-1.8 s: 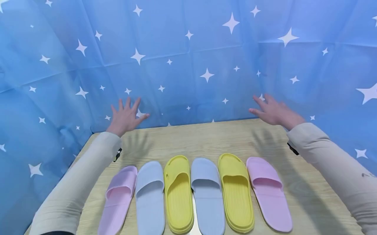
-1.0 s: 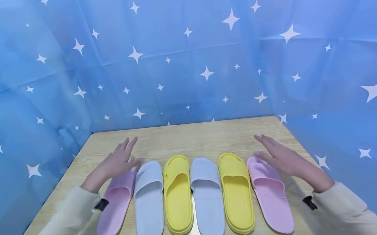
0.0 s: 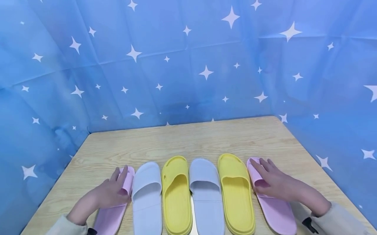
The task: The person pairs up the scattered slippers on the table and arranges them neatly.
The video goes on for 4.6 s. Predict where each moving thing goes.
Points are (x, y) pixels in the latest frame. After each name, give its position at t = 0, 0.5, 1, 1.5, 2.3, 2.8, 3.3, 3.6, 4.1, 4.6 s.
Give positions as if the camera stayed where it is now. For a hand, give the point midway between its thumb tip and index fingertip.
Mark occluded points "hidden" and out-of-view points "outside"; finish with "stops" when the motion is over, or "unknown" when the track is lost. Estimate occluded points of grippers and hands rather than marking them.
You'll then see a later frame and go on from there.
pink slipper: (115, 202) (116, 197) (119, 186) (120, 180) (123, 170) (126, 166) stops
pink slipper: (272, 195) (272, 193) (270, 187) (268, 181) (262, 171) (259, 167) (256, 163) stops
left hand: (133, 182) (135, 177) (136, 168) (136, 165) (140, 156) (141, 152) stops
right hand: (257, 173) (257, 173) (257, 168) (255, 162) (252, 154) (250, 150) (248, 147) (247, 146) (247, 148) (248, 149)

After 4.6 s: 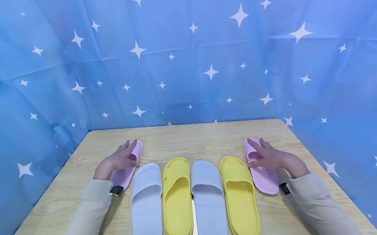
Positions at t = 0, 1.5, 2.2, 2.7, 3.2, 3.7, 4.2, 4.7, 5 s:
pink slipper: (262, 165) (262, 166) (261, 166) (261, 164) (261, 165) (261, 164) (261, 163) (258, 160) (258, 157)
right hand: (253, 152) (252, 151) (253, 150) (252, 150) (252, 149) (252, 149) (252, 148) (250, 145) (249, 144)

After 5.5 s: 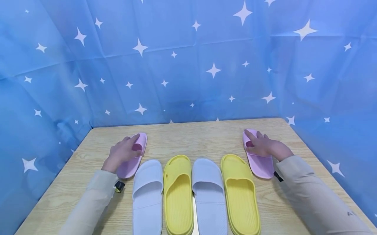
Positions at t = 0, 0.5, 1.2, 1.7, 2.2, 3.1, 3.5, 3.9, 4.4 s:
pink slipper: (132, 155) (133, 153) (134, 151) (134, 151) (135, 151) (136, 148) (137, 147) (139, 146) (142, 146)
pink slipper: (259, 153) (258, 152) (256, 149) (256, 149) (256, 149) (256, 148) (252, 145) (250, 144) (247, 143)
left hand: (145, 143) (146, 141) (147, 139) (146, 139) (147, 139) (150, 138) (151, 137) (153, 136) (155, 135)
right hand: (250, 140) (250, 138) (248, 136) (248, 136) (247, 137) (245, 137) (243, 134) (241, 134) (238, 133)

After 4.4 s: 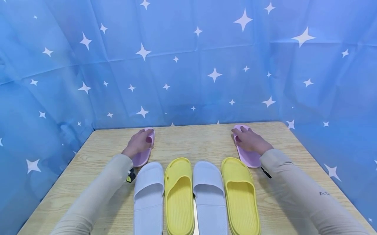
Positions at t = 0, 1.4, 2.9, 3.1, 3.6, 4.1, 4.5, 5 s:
pink slipper: (143, 148) (150, 145) (160, 144) (160, 144) (161, 144) (164, 144) (169, 144) (170, 142)
left hand: (157, 138) (164, 135) (174, 136) (173, 138) (174, 139) (177, 138) (182, 138) (181, 130)

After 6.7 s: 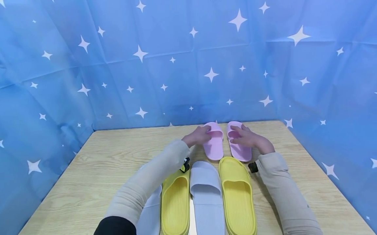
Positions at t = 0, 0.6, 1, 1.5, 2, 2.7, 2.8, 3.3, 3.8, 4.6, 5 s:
pale blue slipper: (152, 204) (152, 204) (152, 204) (152, 204) (152, 204) (141, 199) (141, 199) (141, 200) (140, 198) (140, 189) (139, 184)
left hand: (217, 132) (219, 134) (206, 136) (170, 146) (164, 171) (165, 174) (166, 174) (166, 175) (165, 176) (160, 162) (160, 160)
right hand: (236, 133) (236, 133) (232, 132) (219, 148) (201, 183) (198, 181) (197, 180) (198, 180) (198, 181) (194, 186) (196, 182)

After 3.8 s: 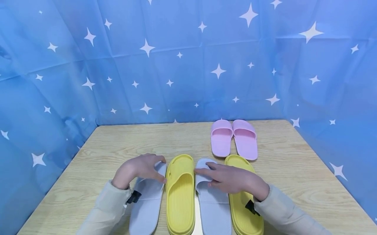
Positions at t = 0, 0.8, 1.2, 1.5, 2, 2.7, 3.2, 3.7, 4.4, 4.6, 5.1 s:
pale blue slipper: (148, 195) (147, 186) (146, 180) (146, 176) (148, 174) (147, 172) (148, 163) (148, 159) (150, 158) (151, 157) (155, 151)
pale blue slipper: (213, 196) (210, 200) (210, 198) (210, 196) (209, 190) (209, 190) (205, 177) (205, 175) stops
left hand: (171, 173) (165, 159) (165, 156) (164, 154) (165, 152) (159, 158) (162, 154) (162, 152) (165, 156) (165, 154) (169, 149)
right hand: (205, 179) (201, 183) (203, 180) (206, 177) (209, 170) (208, 177) (206, 176) (203, 173) (205, 176) (203, 175) (201, 172)

